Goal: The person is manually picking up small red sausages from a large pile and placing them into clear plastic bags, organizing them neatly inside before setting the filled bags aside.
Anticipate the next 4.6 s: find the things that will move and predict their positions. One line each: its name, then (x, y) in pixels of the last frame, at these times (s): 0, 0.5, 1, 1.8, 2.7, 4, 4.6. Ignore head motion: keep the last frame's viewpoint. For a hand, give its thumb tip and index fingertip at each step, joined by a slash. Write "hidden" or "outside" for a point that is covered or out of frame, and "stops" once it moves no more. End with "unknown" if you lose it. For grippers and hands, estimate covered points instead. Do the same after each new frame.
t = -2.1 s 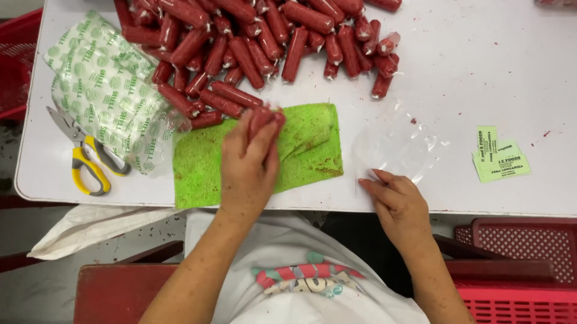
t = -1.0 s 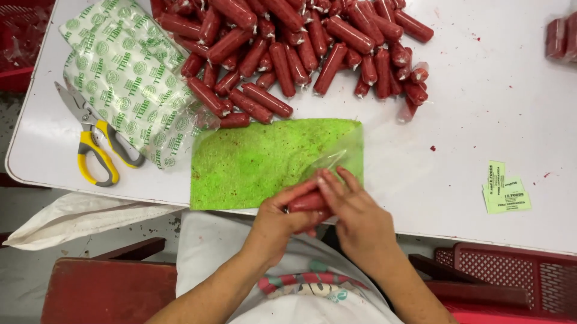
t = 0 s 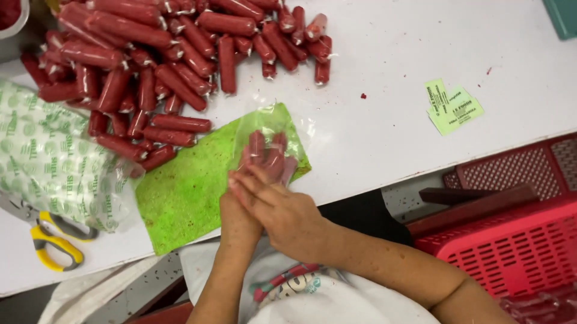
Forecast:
clear plastic bag: (269, 148) (274, 150) (274, 155) (259, 158) (258, 160) (255, 155) (270, 159)
bunch of red sausages: (269, 157) (278, 154) (278, 148) (263, 149) (262, 151) (257, 138) (269, 147)
red sausage: (323, 65) (323, 65) (323, 65) (355, 92) (253, 181) hidden hidden
left hand: (269, 200)/(270, 165) (280, 195)/(277, 172) (271, 181)/(278, 156) (187, 235)/(181, 213) (247, 204)/(241, 189) (257, 229)/(239, 224) (269, 209)/(259, 211)
right hand: (258, 208)/(230, 185) (261, 210)/(231, 194) (293, 143)/(291, 123) (360, 104)/(351, 64) (282, 131)/(257, 109) (278, 168)/(250, 139) (257, 184)/(247, 179)

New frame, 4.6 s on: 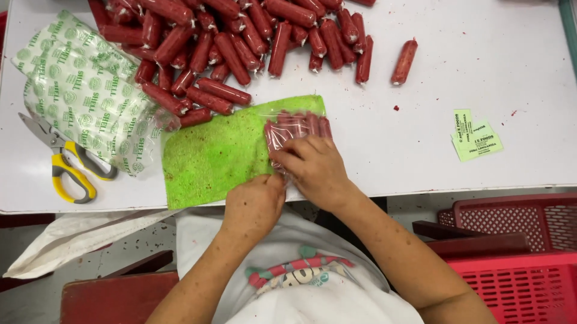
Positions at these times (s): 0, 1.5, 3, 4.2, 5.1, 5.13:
clear plastic bag: (296, 144) (299, 140) (280, 139) (289, 137) (291, 143) (292, 143)
bunch of red sausages: (298, 132) (304, 122) (306, 133) (314, 133) (323, 147) (323, 147)
green paper label: (463, 127) (463, 127) (463, 127) (245, 146) (312, 146) (312, 145)
left hand: (284, 191)/(273, 190) (276, 141)/(274, 138) (205, 179)/(201, 163) (240, 140)/(237, 141) (278, 167)/(271, 165) (275, 166)/(270, 165)
right hand: (283, 161)/(274, 154) (302, 159)/(288, 145) (497, 129)/(501, 117) (314, 166)/(318, 94) (273, 110)/(268, 100) (275, 110)/(270, 102)

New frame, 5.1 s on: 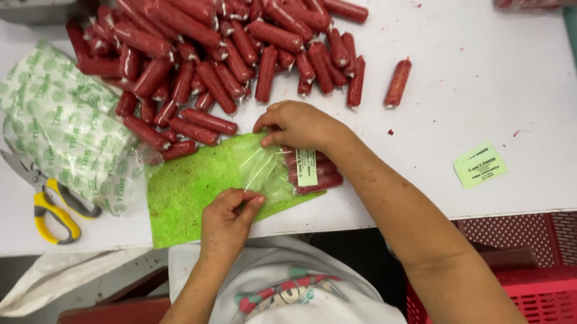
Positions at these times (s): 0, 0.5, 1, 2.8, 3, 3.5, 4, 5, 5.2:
clear plastic bag: (284, 168) (299, 201) (317, 182) hidden hidden hidden hidden hidden hidden
bunch of red sausages: (317, 170) (303, 194) (315, 194) hidden hidden hidden hidden hidden hidden
pale red sausage: (398, 83) (398, 83) (398, 83) (398, 83) (398, 83) (398, 83) (398, 83) (364, 104) hidden
clear plastic bag: hidden hidden hidden hidden hidden hidden (342, 191) (378, 161) (376, 154)
bunch of red sausages: hidden hidden hidden hidden hidden hidden hidden (357, 106) (298, 153)
left hand: (264, 201)/(259, 198) (274, 217)/(278, 201) (300, 208)/(321, 186) (189, 207)/(174, 194) (93, 204)/(78, 196) (102, 233)/(35, 185) (311, 198)/(295, 202) (358, 120)/(360, 102) (291, 176)/(292, 149)
right hand: (263, 143)/(258, 133) (347, 194)/(339, 194) (339, 173)/(349, 130) (442, 127)/(433, 105) (234, 227)/(212, 224) (108, 181)/(107, 190) (379, 164)/(369, 154) (338, 210)/(342, 194) (341, 201)/(344, 198)

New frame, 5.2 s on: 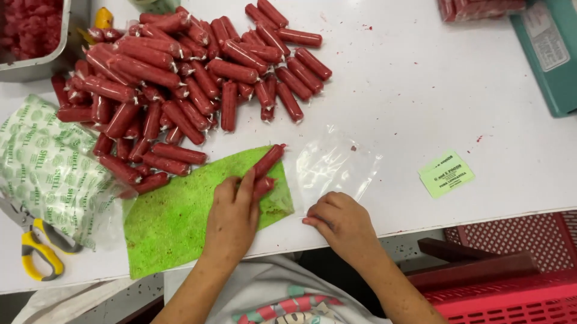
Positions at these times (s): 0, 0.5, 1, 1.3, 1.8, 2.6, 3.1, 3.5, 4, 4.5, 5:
clear plastic bag: (335, 168) (338, 170) (341, 171) (341, 168) (334, 172) (300, 197) (307, 186) (296, 188) (240, 206) (240, 204) (234, 203)
bunch of red sausages: (265, 173) (272, 159) (286, 171) (272, 146) (261, 139) (272, 270) (256, 236) (250, 222) (255, 196) (252, 198) (246, 193)
left hand: (255, 196)/(251, 171) (285, 181)/(279, 170) (302, 91)/(316, 73) (271, 171)/(286, 150) (259, 170)/(270, 152) (249, 310)/(280, 244) (265, 250)/(255, 212) (267, 232)/(247, 205) (246, 226)/(232, 182) (253, 237)/(247, 207) (246, 212)/(242, 186)
right hand: (305, 218)/(309, 214) (321, 220)/(311, 218) (327, 216)/(309, 211) (325, 211)/(310, 208) (325, 211)/(308, 207) (278, 236)/(263, 210) (285, 245)/(244, 215) (256, 238)/(229, 214) (230, 263)/(186, 243) (276, 182)/(267, 171) (258, 193)/(253, 173)

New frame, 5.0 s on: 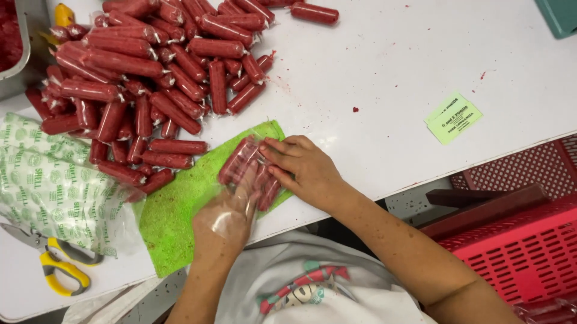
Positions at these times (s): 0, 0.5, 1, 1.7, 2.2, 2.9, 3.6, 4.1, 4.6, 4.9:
clear plastic bag: (243, 184) (239, 190) (207, 220) (240, 194) (246, 192) (245, 199) (252, 191) (260, 189) (253, 189) (240, 204)
bunch of red sausages: (252, 173) (254, 178) (253, 178) (253, 177) (252, 180) (254, 166) (252, 168) (261, 169) (257, 163) (258, 185)
red sausage: (217, 86) (216, 88) (187, 209) (246, 187) (255, 195) hidden hidden hidden hidden hidden
left hand: (256, 192)/(247, 167) (194, 258)/(198, 228) (172, 222)/(159, 185) (251, 196)/(250, 184) (240, 222)/(242, 224) (237, 223)/(195, 200) (241, 240)/(236, 244) (260, 187)/(253, 185) (233, 199)/(217, 185) (214, 230)/(178, 200)
right hand: (265, 170)/(256, 151) (237, 87)/(204, 86) (174, 191)/(164, 194) (256, 163)/(230, 136) (257, 162)/(225, 150) (233, 234)/(229, 198) (243, 200)/(222, 196) (295, 220)/(285, 225) (258, 198)/(237, 199) (252, 169)/(233, 156)

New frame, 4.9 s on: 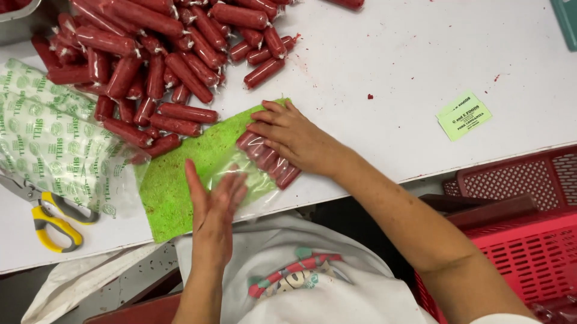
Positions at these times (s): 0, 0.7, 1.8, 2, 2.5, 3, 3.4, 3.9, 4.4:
clear plastic bag: (252, 171) (269, 157) (255, 165) (255, 165) (257, 163) (262, 157) (253, 164) (279, 170) (294, 145)
bunch of red sausages: (270, 157) (298, 134) (278, 156) (278, 156) (279, 154) (280, 150) (288, 165) (284, 169) (300, 160)
green paper label: (464, 116) (464, 116) (301, 174) (189, 182) (261, 169) (278, 149) (288, 158) hidden hidden
left hand: (224, 194)/(187, 163) (235, 193)/(181, 155) (282, 193)/(280, 185) (180, 191)/(174, 191) (250, 173)/(248, 174) (233, 159)/(249, 150) (241, 203)/(236, 200) (252, 192)/(252, 178) (273, 175)/(283, 159)
right hand: (265, 141)/(247, 126) (272, 166)/(260, 133) (328, 205)/(347, 164) (296, 197)/(296, 140) (281, 188)/(268, 119) (279, 179)/(259, 136) (225, 150)/(227, 144) (309, 154)/(311, 153) (302, 136)/(311, 73)

